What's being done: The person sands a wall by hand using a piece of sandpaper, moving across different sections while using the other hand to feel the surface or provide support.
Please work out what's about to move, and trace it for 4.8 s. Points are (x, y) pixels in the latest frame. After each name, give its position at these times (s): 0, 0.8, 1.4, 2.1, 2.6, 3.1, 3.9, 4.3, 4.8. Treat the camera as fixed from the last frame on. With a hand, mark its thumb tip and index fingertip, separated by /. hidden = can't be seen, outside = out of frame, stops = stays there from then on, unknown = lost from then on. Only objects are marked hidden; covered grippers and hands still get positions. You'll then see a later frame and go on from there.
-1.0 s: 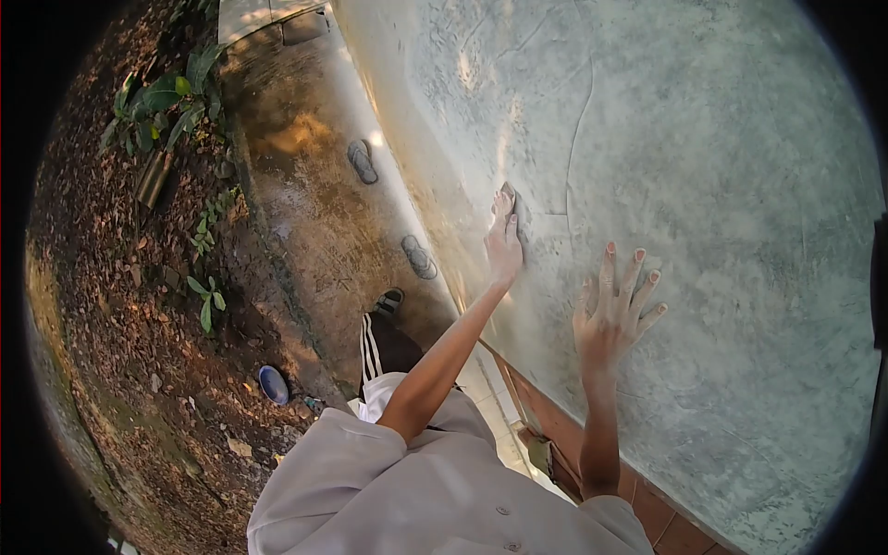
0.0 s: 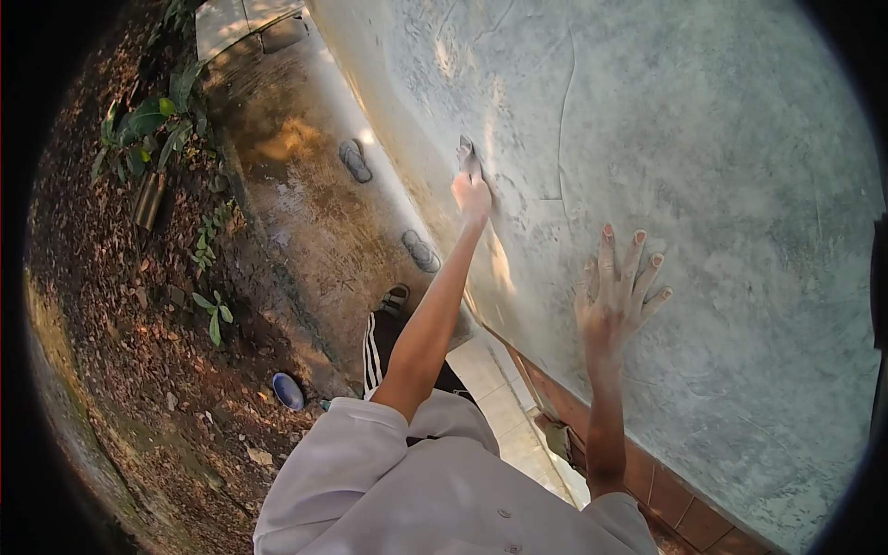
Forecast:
piece of sandpaper: (468, 150) (486, 213) (463, 189) (470, 191) (460, 180) (459, 178) (479, 190) (438, 135) (423, 118)
left hand: (472, 162)/(468, 155) (490, 218)/(487, 214) (469, 194)/(472, 197) (479, 205)/(474, 195) (469, 193)/(469, 192) (469, 192)/(469, 200) (480, 196)/(477, 193) (450, 149)/(445, 145) (430, 124)/(433, 130)

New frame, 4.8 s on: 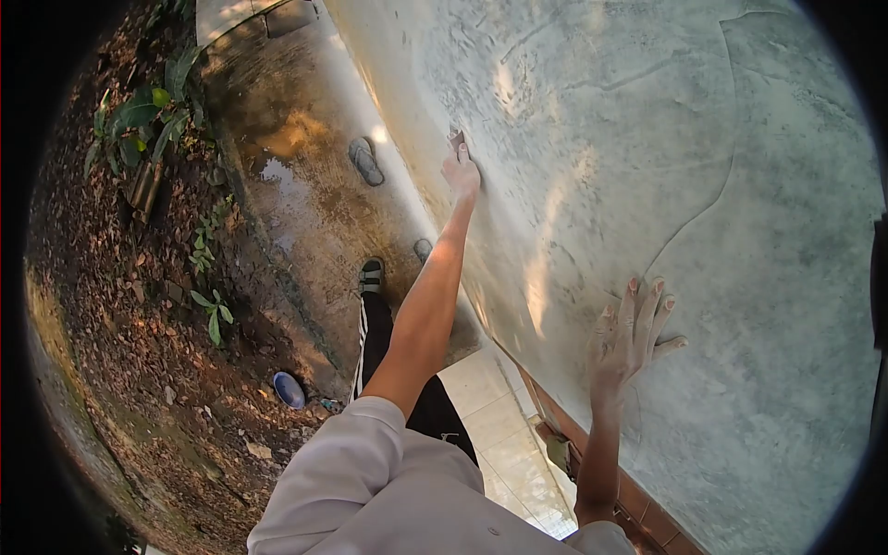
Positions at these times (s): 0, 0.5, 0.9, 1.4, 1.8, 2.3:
piece of sandpaper: (457, 140) (470, 156) (528, 233) (526, 238) (490, 191) (460, 138)
left hand: (466, 151)/(467, 154) (481, 171)/(475, 164) (522, 229)/(511, 213) (532, 252)/(523, 230) (499, 208)/(494, 204) (468, 147)/(464, 145)
right hand: (609, 311)/(625, 285) (612, 308)/(627, 281) (609, 308)/(625, 279) (610, 314)/(623, 281) (610, 309)/(620, 278) (607, 297)/(615, 264)

